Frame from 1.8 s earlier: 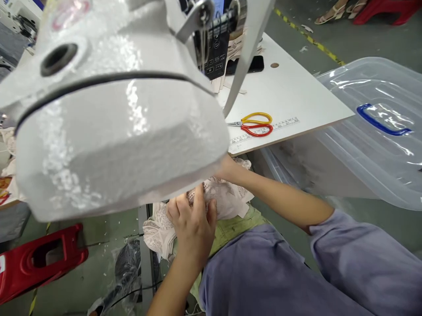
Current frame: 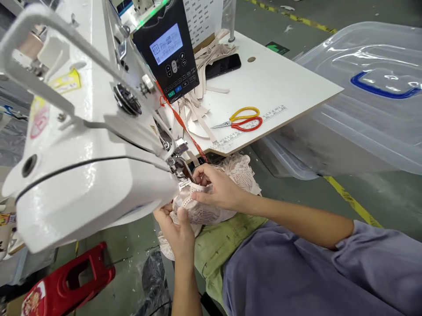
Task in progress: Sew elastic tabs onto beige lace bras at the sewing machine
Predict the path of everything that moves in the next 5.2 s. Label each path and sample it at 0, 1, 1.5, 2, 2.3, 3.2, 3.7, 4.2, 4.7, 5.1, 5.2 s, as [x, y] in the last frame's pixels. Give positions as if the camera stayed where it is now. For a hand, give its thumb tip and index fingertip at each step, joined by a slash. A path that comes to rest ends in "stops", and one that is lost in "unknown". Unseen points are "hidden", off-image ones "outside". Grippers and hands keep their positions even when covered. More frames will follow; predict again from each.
beige lace bra: [201, 209] [204, 241] [268, 200] [215, 226] [220, 238] [197, 233] [202, 217] [197, 224] [199, 226] stops
left hand: [180, 206]/[169, 200] [183, 221]/[198, 216] unknown
right hand: [189, 195]/[194, 181] [231, 230]/[228, 226] [267, 216]/[262, 206] [218, 220]/[215, 218] [214, 234]/[216, 232] [214, 246]/[207, 233] [225, 217]/[223, 215] [211, 223]/[206, 225] [219, 227]/[218, 231] [221, 226]/[223, 230] [221, 226]/[220, 228]

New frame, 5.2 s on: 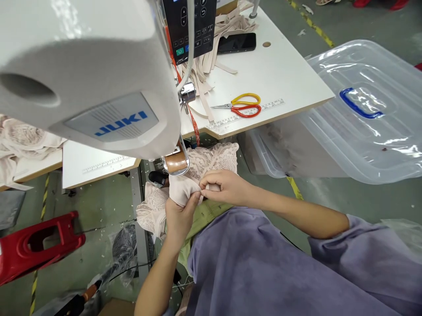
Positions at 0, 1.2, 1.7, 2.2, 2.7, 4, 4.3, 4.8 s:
beige lace bra: [186, 188] [194, 178] [192, 184] [177, 172] [179, 170] [186, 168] [189, 168] [196, 166]
left hand: [199, 191]/[198, 197] [204, 183]/[203, 183] [176, 202]/[178, 182] [182, 194]/[173, 170] [178, 183]/[177, 163] [182, 179]/[177, 161] [182, 174]/[174, 158] [183, 173]/[172, 155]
right hand: [204, 191]/[203, 193] [207, 184]/[205, 188] [205, 181]/[201, 182] [184, 160]/[191, 160] [180, 156]/[177, 157] [174, 141]/[170, 134] unknown

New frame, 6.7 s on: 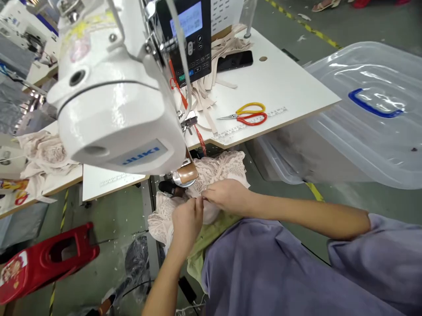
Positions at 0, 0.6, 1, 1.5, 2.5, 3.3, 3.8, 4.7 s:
beige lace bra: [208, 197] [207, 190] [215, 177] [201, 189] [201, 190] [200, 191] [209, 186] [195, 184]
red and yellow scissors: [247, 114] [247, 114] [247, 114] [255, 153] [228, 207] [253, 167] [249, 104] [249, 104]
left hand: [204, 196]/[206, 210] [199, 196]/[205, 203] [195, 192]/[197, 202] [187, 195]/[191, 199] [184, 198]/[185, 208] [182, 198]/[186, 209] [203, 203]/[209, 207] [219, 213]/[188, 182]
right hand: [207, 197]/[209, 201] [203, 197]/[199, 195] [232, 133]/[224, 131] [256, 159]/[252, 148] [227, 217]/[219, 201] [242, 170]/[241, 160] [216, 198]/[210, 201] [194, 172]/[197, 173]

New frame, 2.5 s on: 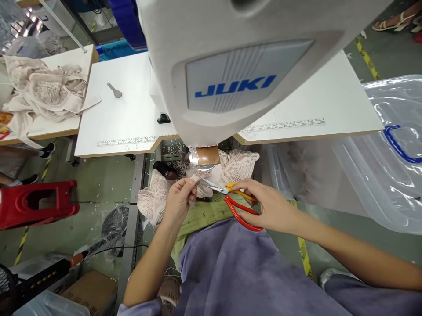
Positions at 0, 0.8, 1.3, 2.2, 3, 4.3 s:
beige lace bra: [218, 176] [218, 176] [226, 173] [217, 167] [216, 163] [224, 159]
red and yellow scissors: [237, 200] [271, 168] [290, 101] stops
left hand: [197, 179]/[193, 190] [196, 178]/[195, 191] [219, 189]/[223, 195] [236, 204]/[208, 163] [210, 179]/[208, 156] [207, 177]/[204, 156]
right hand: [236, 210]/[230, 192] [266, 167]/[266, 156] [229, 188]/[220, 189] [222, 152]/[224, 154] [215, 127]/[216, 129] [221, 121]/[220, 120]

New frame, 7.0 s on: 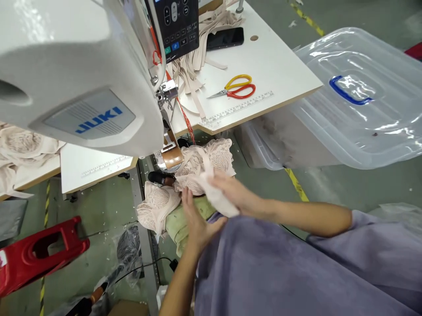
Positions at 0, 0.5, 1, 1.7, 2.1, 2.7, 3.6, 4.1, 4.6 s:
beige lace bra: [208, 183] [211, 168] [187, 179] [210, 215] [236, 185] [204, 177] [186, 180] [185, 191] [185, 191]
beige elastic strap: hidden hidden hidden hidden [202, 101] [201, 125] [180, 147] [171, 157] [173, 158]
left hand: [216, 211]/[184, 187] [171, 188]/[161, 180] [165, 205]/[162, 197] [186, 196]/[188, 196] [216, 169]/[210, 182] [182, 167]/[185, 157] [166, 172]/[168, 153] [164, 171]/[170, 162] [164, 173]/[170, 163]
right hand: [202, 186]/[200, 194] [303, 107]/[291, 128] unknown

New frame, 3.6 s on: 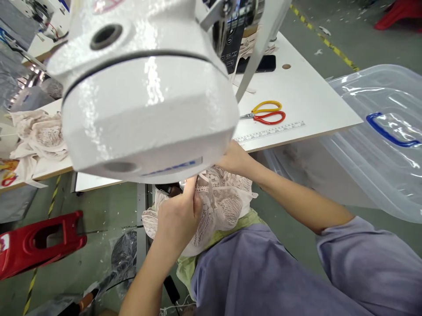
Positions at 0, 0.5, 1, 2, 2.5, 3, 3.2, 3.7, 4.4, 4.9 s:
beige lace bra: [214, 209] [213, 222] [212, 222] [212, 217] [212, 216] [215, 213] [214, 204] [216, 197] [216, 193] [220, 191]
beige elastic strap: [213, 174] [200, 181] [202, 182] hidden hidden hidden [202, 171] [202, 174] [207, 176] hidden
left hand: [193, 195]/[195, 174] [192, 196]/[197, 185] [191, 197]/[197, 186] [190, 187]/[197, 181] [192, 186]/[198, 181] [193, 186]/[199, 180] [190, 190]/[195, 182] [189, 191]/[194, 183] [197, 194]/[189, 181] [212, 195]/[204, 175]
right hand: [200, 154]/[209, 158] [197, 154]/[197, 155] [191, 155]/[197, 157] unknown

